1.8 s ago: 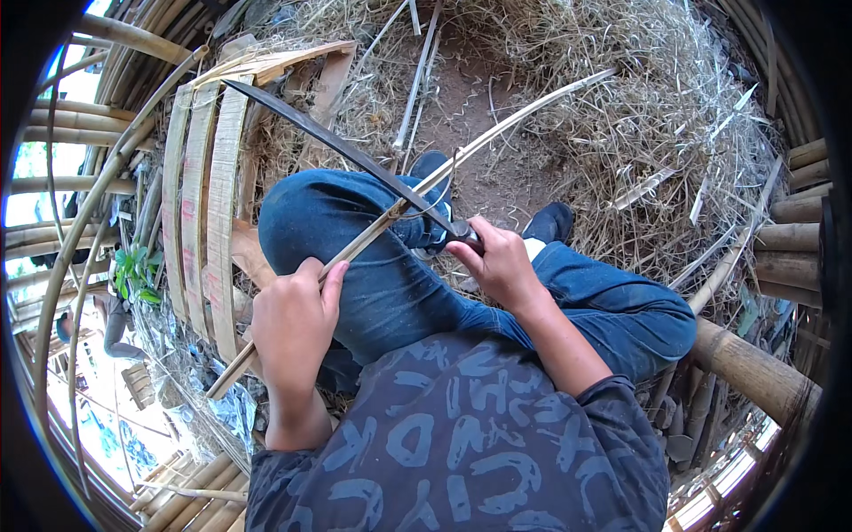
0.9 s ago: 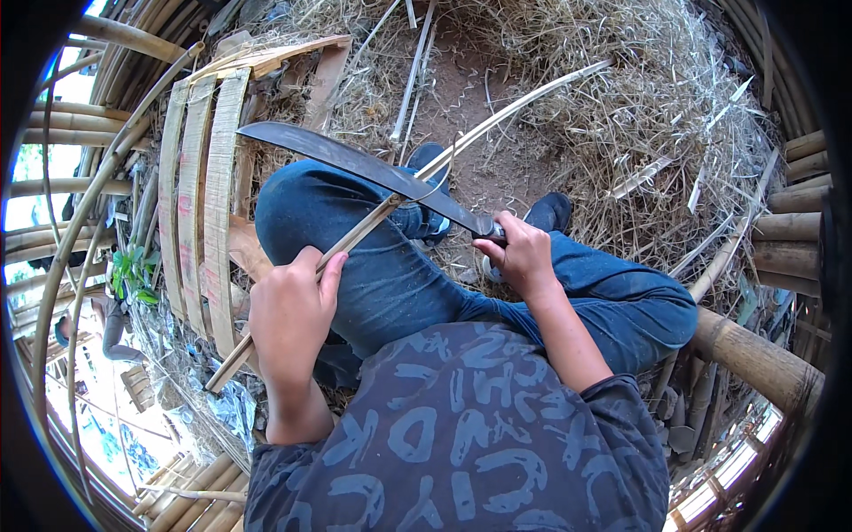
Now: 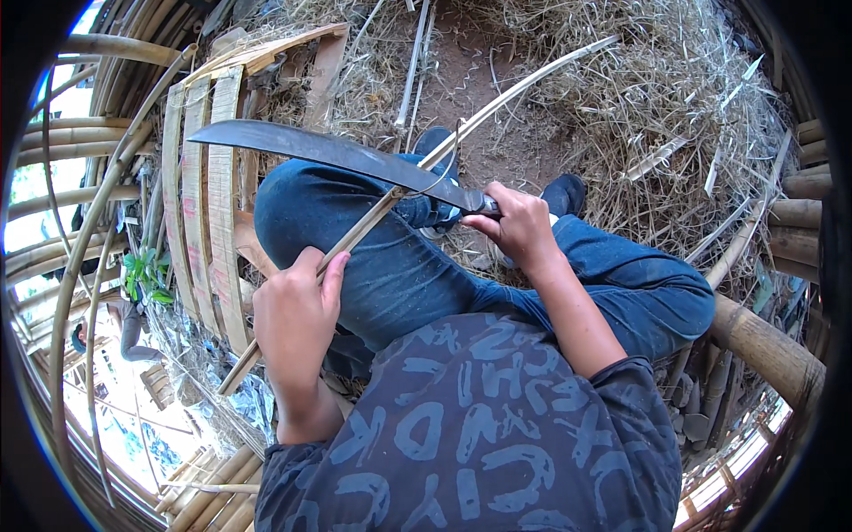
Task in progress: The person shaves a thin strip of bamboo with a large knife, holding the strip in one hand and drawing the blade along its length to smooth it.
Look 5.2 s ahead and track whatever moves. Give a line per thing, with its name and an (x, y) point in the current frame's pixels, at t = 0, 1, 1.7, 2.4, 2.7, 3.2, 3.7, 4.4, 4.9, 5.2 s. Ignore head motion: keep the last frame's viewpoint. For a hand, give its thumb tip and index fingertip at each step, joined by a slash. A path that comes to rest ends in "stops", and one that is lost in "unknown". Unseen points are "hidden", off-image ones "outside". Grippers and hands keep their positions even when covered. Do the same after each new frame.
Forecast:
large machete knife: (359, 157) (379, 108) (551, 103) (382, 118) (517, 76) (438, 86) (454, 114) (376, 118) (390, 125) (475, 95)
long thin bamboo strip: (433, 157) (435, 153) (444, 155) (431, 155) (441, 154) (454, 172) (460, 196) (428, 189) (436, 189) (447, 198)
left hand: (340, 255)/(319, 274) (337, 255)/(319, 277) (342, 253)/(318, 277) (334, 251)/(312, 276) (340, 249)/(313, 275) (340, 290)/(309, 308) (347, 313)/(323, 326) (319, 297)/(299, 323) (328, 294)/(301, 321) (335, 292)/(303, 316)
right hand: (458, 221)/(493, 206) (448, 201)/(469, 204) (558, 159)/(563, 180) (464, 180)/(488, 176) (533, 149)/(537, 170) (491, 186)/(498, 195) (502, 204)/(512, 215) (472, 196)/(502, 208) (476, 197)/(514, 212) (537, 174)/(556, 199)

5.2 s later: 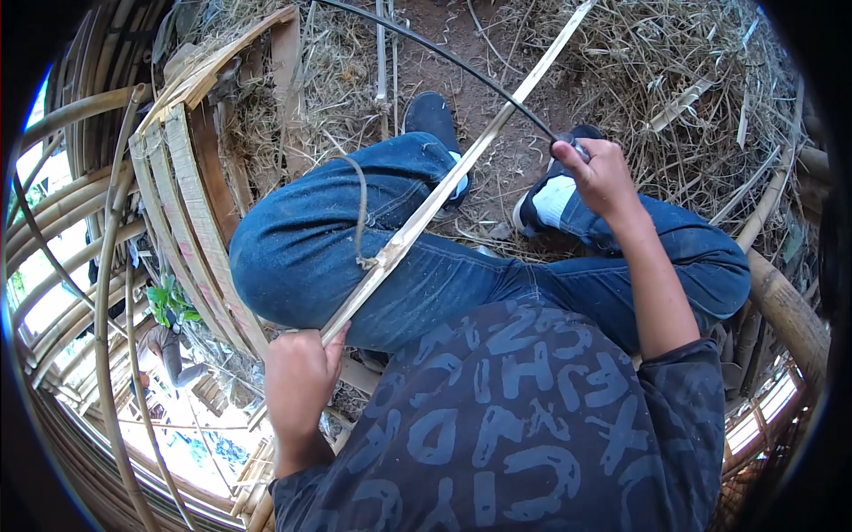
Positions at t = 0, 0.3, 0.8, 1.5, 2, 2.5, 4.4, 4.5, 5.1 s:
large machete knife: (453, 59) (346, 126) (338, 143) (352, 109) (344, 141) (411, 130) (455, 50) (451, 45) (484, 41)
long thin bamboo strip: (443, 190) (433, 187) (418, 186) (410, 176) (407, 182) (420, 175) (433, 180) (431, 179) (436, 172)
left hand: (342, 325)/(318, 353) (335, 327)/(317, 358) (333, 322)/(318, 357) (323, 322)/(313, 357) (327, 323)/(316, 357) (330, 319)/(309, 350) (333, 317)/(308, 349) stops
right hand: (547, 148)/(572, 168) (479, 192)/(521, 194) (477, 197)/(520, 191) (485, 166)/(524, 160) (470, 186)/(514, 181) (529, 167)/(563, 159) (533, 143)/(563, 154) stops

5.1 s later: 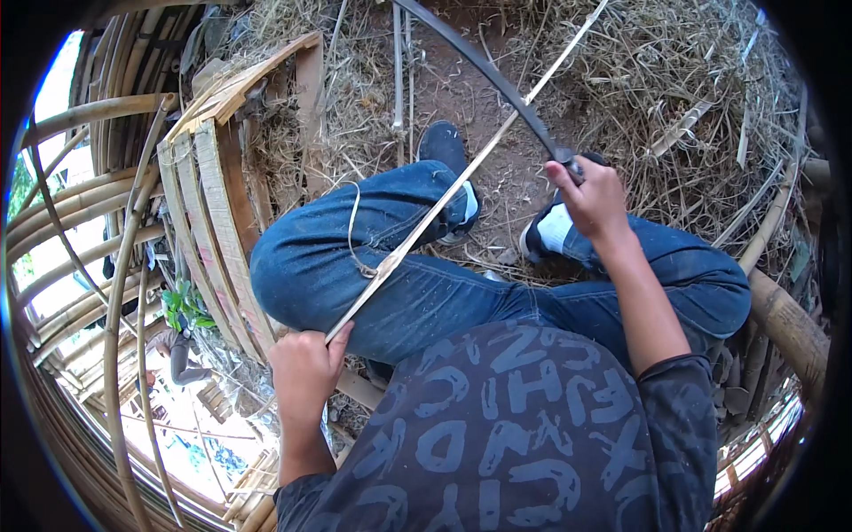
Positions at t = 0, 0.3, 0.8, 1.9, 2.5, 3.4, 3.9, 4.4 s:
large machete knife: (493, 73) (440, 105) (386, 161) (539, 61) (499, 104) (532, 57) (507, 65) (483, 94)
long thin bamboo strip: (446, 197) (437, 200) (438, 197) (462, 179) (460, 189) (463, 186) (454, 192) (453, 196)
right hand: (541, 167)/(565, 184) (547, 170)/(578, 168) (508, 187)/(547, 172) (604, 130)/(626, 152) (584, 147)/(611, 146) (594, 124)/(616, 141) (588, 130)/(618, 140) (579, 133)/(609, 137)

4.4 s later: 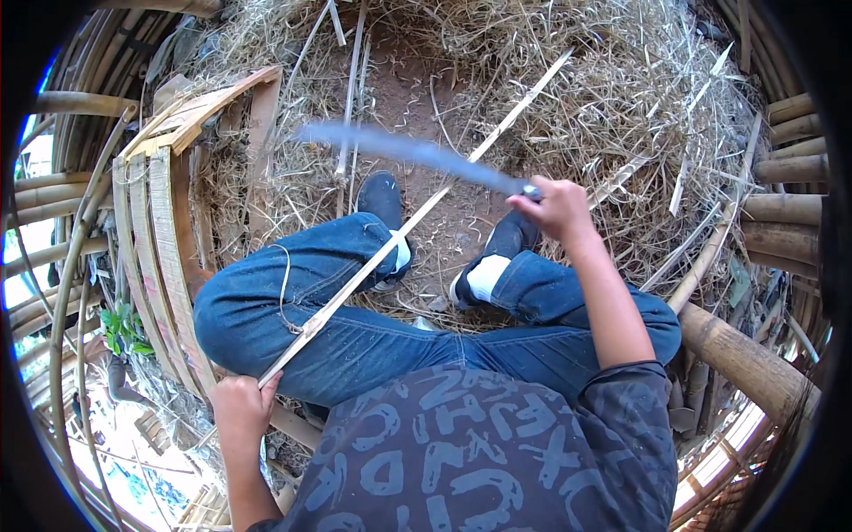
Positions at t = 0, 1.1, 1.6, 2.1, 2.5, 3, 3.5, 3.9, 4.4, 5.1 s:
large machete knife: (423, 153) (456, 133) (467, 134) (489, 117) (436, 173) (509, 98) (518, 74) (560, 77) (617, 57) (746, 149)
long thin bamboo strip: (386, 249) (388, 249) (395, 242) (397, 231) (386, 236) (390, 240) (379, 238) (376, 238) (373, 232) (365, 208)
right hand: (509, 194)/(539, 196) (535, 197)/(562, 197) (543, 191)/(569, 190) (556, 182)/(579, 187) (533, 202)/(563, 194) (573, 166)/(595, 171) (575, 146)/(600, 153) (622, 144)/(648, 159) (663, 137)/(687, 159) (737, 147)/(740, 170)

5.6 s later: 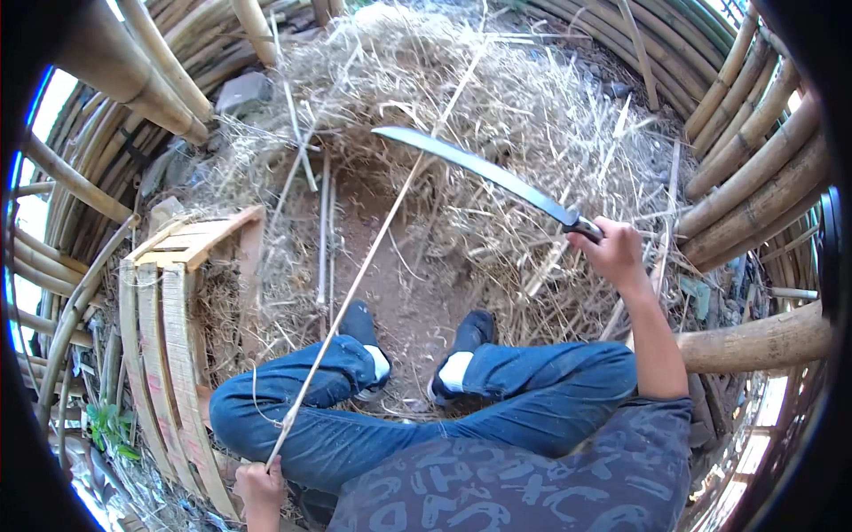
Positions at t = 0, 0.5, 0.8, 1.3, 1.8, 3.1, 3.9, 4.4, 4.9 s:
large machete knife: (495, 174) (519, 81) (639, 146) (503, 125) (536, 67) (470, 150) (494, 231) (325, 279) (320, 325)
long thin bamboo strip: (337, 322) (346, 317) (317, 292) (322, 311) (359, 325) (338, 280) (308, 331) (354, 352) (349, 355)
left hand: (281, 458)/(269, 476) (284, 457)/(276, 473) (281, 449)/(278, 472) (279, 449)/(273, 468) (280, 459)/(274, 471) (269, 448)/(269, 469) (270, 448)/(271, 470) (286, 454)/(258, 475) (300, 456)/(263, 480)
right hand: (570, 235)/(597, 242) (592, 152)/(617, 175) (639, 165)/(653, 195) (568, 219)/(587, 238) (578, 144)/(593, 177) (492, 202)/(481, 240) (472, 308)/(470, 330) (394, 369)/(411, 363) (384, 381)/(405, 386)

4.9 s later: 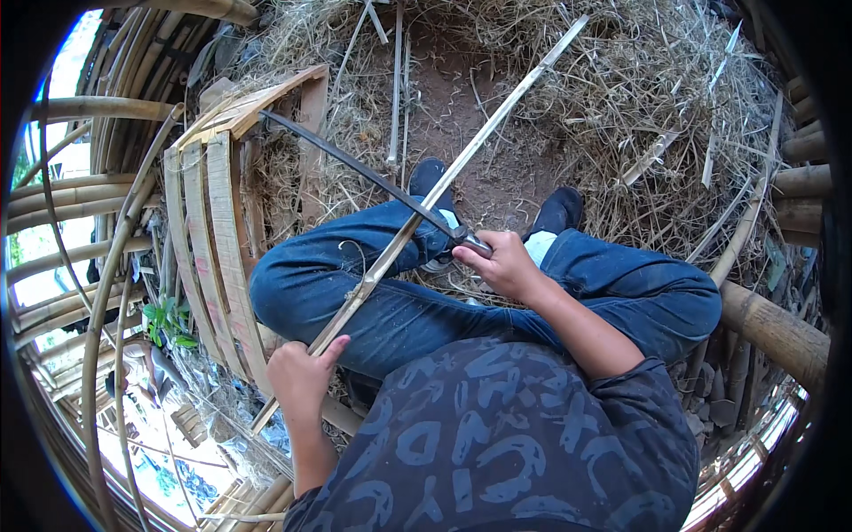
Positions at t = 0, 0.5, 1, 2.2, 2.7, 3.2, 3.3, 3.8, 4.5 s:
large machete knife: (383, 182) (381, 174) (402, 140) (378, 162) (370, 172) (371, 163) (409, 141) (449, 128) (403, 143)
long thin bamboo strip: (415, 219) (408, 223) (406, 225) (398, 238) stops
left hand: (347, 338)/(304, 366) (344, 328)/(306, 363) (337, 326)/(306, 365) (332, 330)/(302, 369) stops
right hand: (454, 253)/(477, 262) (462, 233)/(487, 234) (470, 203)/(492, 215) (456, 203)/(485, 213) (450, 210)/(480, 213) (453, 206)/(483, 208) (482, 190)/(501, 195) (506, 181)/(530, 190) (478, 192)/(508, 198)

